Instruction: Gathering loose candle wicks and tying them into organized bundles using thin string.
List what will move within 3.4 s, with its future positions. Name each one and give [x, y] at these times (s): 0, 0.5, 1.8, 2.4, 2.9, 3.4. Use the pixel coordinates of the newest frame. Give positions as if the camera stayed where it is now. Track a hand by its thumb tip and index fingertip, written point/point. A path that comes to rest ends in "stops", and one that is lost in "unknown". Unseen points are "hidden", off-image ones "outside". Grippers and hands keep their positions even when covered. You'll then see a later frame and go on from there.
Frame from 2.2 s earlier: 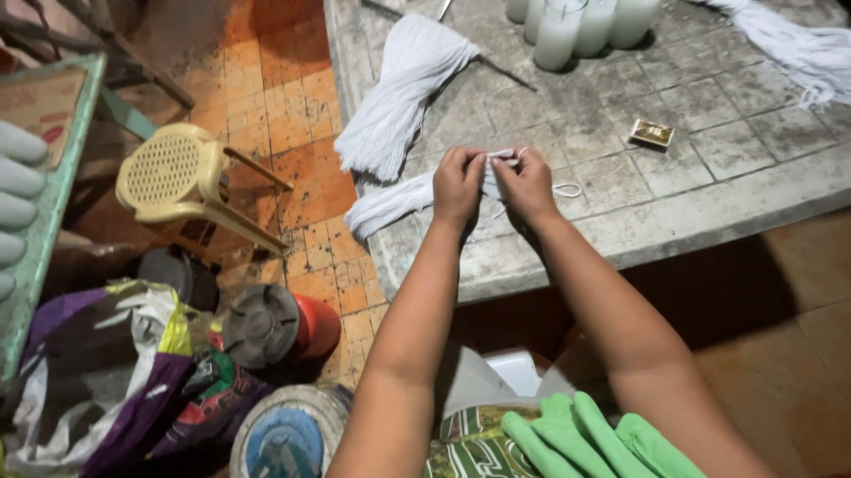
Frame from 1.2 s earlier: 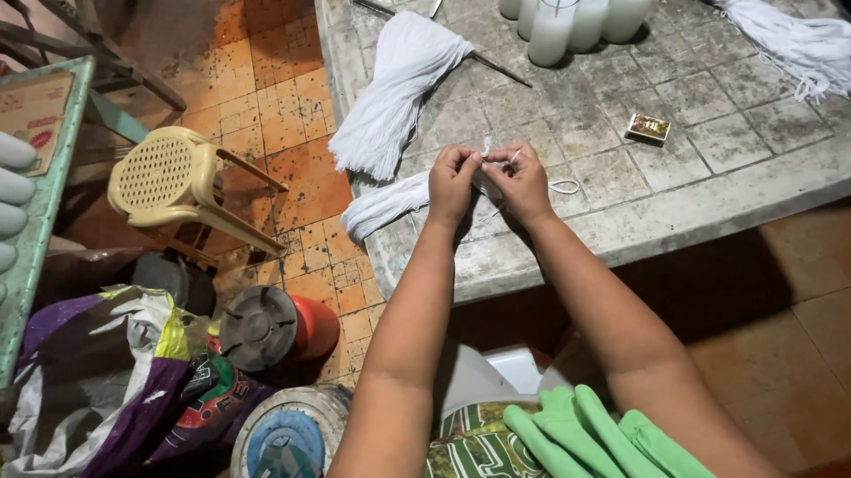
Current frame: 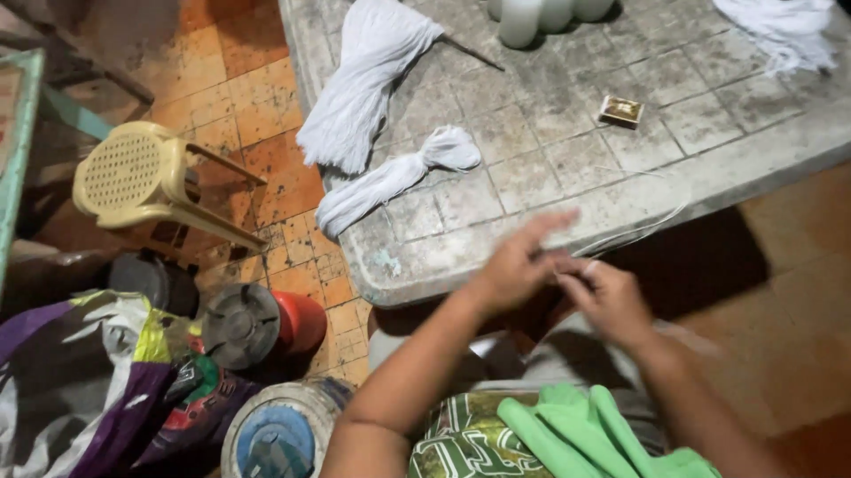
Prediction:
thin bunch of white wick strands: [592, 266] [594, 198] [614, 183] [608, 181] [619, 175] [590, 165]
left hand: [566, 261]/[564, 210] [414, 234]/[411, 243] [388, 228]/[384, 231] [381, 228]/[377, 231] [387, 224]/[380, 224] [408, 182]/[405, 178]
right hand: [571, 279]/[566, 271] [583, 200]/[581, 201] [627, 166]/[628, 150] [625, 162]/[627, 150] [641, 160]/[641, 150] [584, 153]/[610, 151]

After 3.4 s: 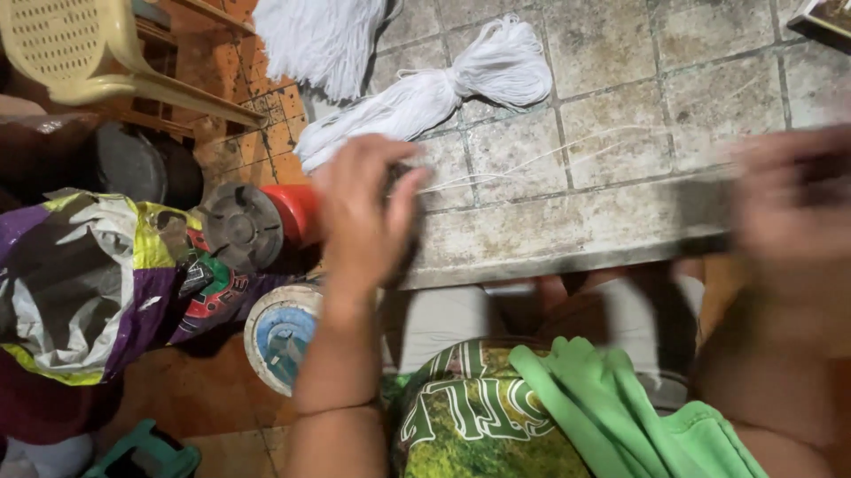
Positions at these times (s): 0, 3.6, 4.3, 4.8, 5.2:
thin bunch of white wick strands: [758, 166] hidden [686, 60] [695, 87] [774, 130]
left hand: [422, 167]/[417, 155] [489, 15]/outside [501, 69]/[501, 41] [500, 105]/[498, 34] [496, 120]/[509, 84]
right hand: [759, 142]/[814, 146] [787, 17]/[808, 47] [521, 40]/[522, 32] [514, 66]/[519, 49] [756, 137]/[771, 120]

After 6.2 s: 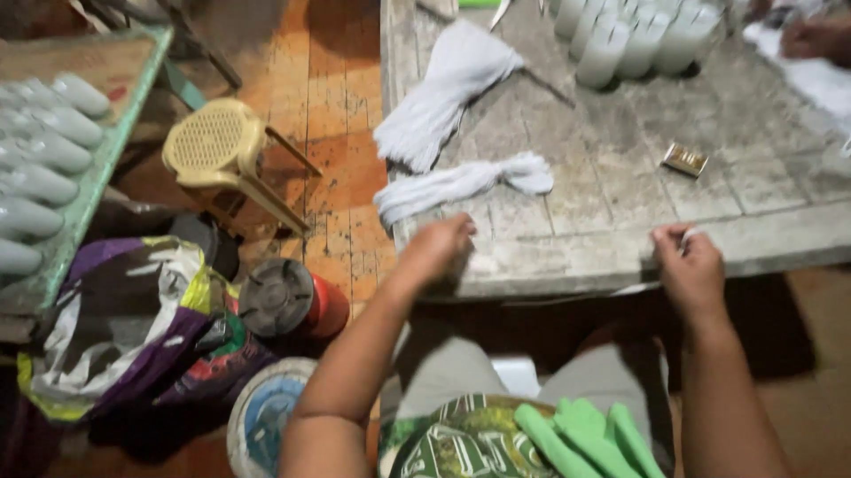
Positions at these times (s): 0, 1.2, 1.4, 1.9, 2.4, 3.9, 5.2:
thin bunch of white wick strands: [668, 263] [658, 244] [659, 245] [744, 248] [594, 277] [584, 263] [656, 187]
left hand: [469, 225]/[473, 238] [418, 246]/[412, 253] [422, 247]/[412, 254] [426, 248]/[418, 236] [562, 265]/[561, 227] [555, 252]/[552, 247] [516, 168]/[503, 159]
right hand: [658, 236]/[660, 238] [650, 230]/[647, 228] [650, 230]/[648, 228] [703, 233]/[729, 206] [554, 259]/[576, 222] [564, 251]/[568, 248] [603, 152]/[605, 149]

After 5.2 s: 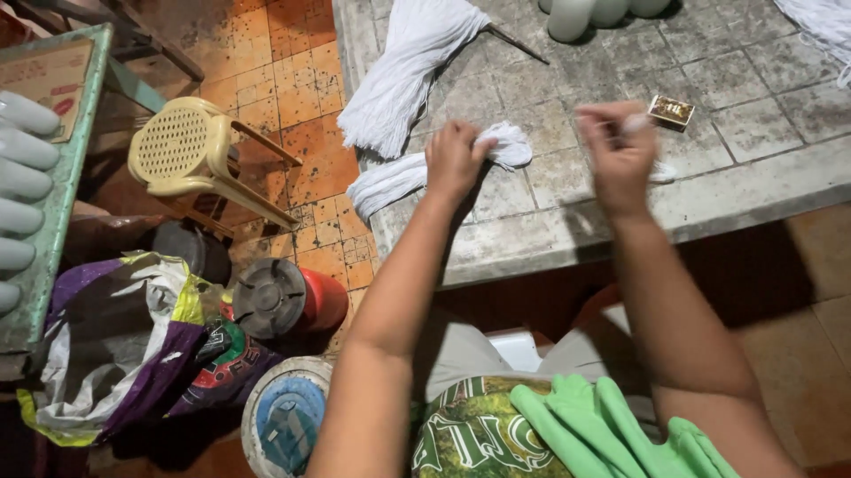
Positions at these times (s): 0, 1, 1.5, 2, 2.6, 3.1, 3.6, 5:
thin bunch of white wick strands: [641, 149] [611, 179] [621, 181] [627, 180] [620, 182] [593, 177] [735, 196] [635, 247]
left hand: [492, 139]/[477, 130] [483, 163]/[483, 152] [480, 164]/[483, 155] [479, 164]/[483, 159] [480, 165]/[482, 160] [477, 164]/[480, 156] [495, 151]/[501, 135] [412, 234]/[411, 239]
right hand: [581, 114]/[582, 111] [528, 145]/[532, 145] [550, 132]/[548, 129] [520, 128]/[518, 122] [505, 139]/[507, 141] [554, 111]/[545, 114] [772, 165]/[763, 173] [663, 186]/[673, 191]

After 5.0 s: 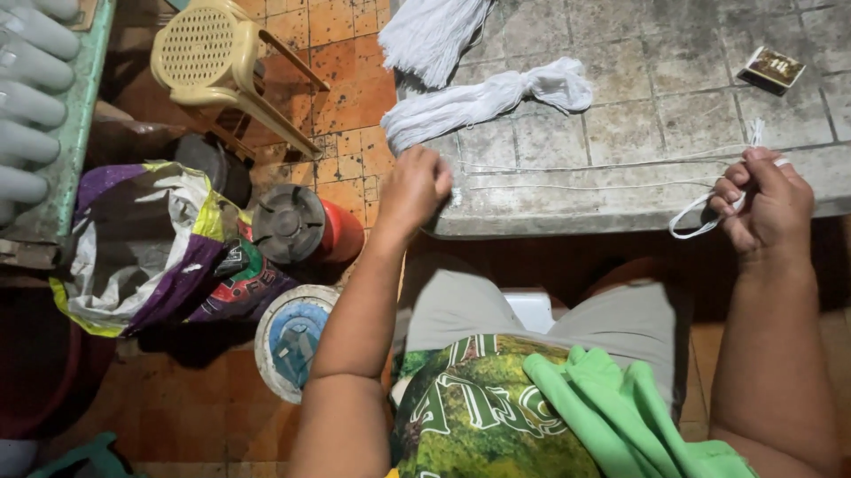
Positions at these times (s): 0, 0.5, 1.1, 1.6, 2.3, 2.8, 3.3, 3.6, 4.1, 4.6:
thin bunch of white wick strands: [698, 219] [699, 222] [754, 227] [677, 191] [633, 198] [628, 203] [627, 193] [632, 191] [694, 203] [699, 124]
left hand: [447, 175]/[445, 181] [476, 185]/[465, 184] [484, 177]/[481, 149] [604, 196]/[603, 190] [596, 186]/[596, 176] [595, 191]/[593, 182] [590, 189]/[589, 182] [596, 188]/[594, 180] [613, 215]/[622, 206] [553, 87]/[553, 78]
right hand: [744, 154]/[756, 161] [759, 151]/[756, 162] [847, 155]/outside [613, 195]/[617, 190] [608, 189]/[609, 184] [611, 188]/[612, 183] [611, 185]/[613, 184] [670, 181]/[659, 193] [742, 199]/[789, 146] [611, 84]/[611, 75]

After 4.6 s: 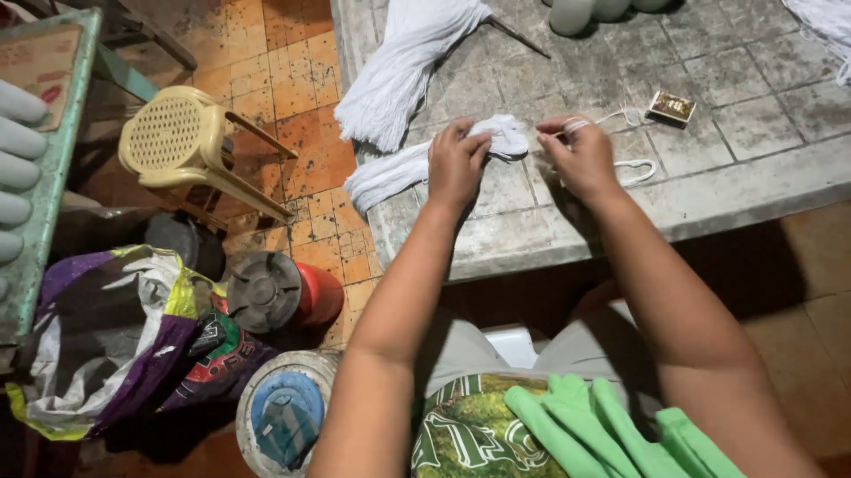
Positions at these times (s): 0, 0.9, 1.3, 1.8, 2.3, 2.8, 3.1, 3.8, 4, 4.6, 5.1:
thin bunch of white wick strands: [618, 162] [634, 161] [717, 196] [598, 272] [625, 276] [622, 280] [625, 280] [651, 251] [600, 250] [545, 273] [556, 286]
left hand: [491, 143]/[489, 136] [487, 147]/[486, 133] [523, 163]/[530, 156] [493, 227]/[499, 226] [388, 216]/[388, 214] [408, 230]/[401, 233] [411, 235]/[403, 238] [432, 223]/[427, 207] [543, 258]/[557, 236] [547, 302]/[551, 300] [543, 279]/[547, 269]
right hand: [539, 136]/[538, 128] [657, 113]/[660, 112] [793, 212]/[788, 199] [618, 241]/[618, 239] [660, 239]/[660, 249] [654, 240]/[653, 251] [654, 238]/[654, 251] [681, 233]/[685, 242] [548, 268]/[548, 264] [532, 279]/[535, 290] [572, 282]/[564, 281]

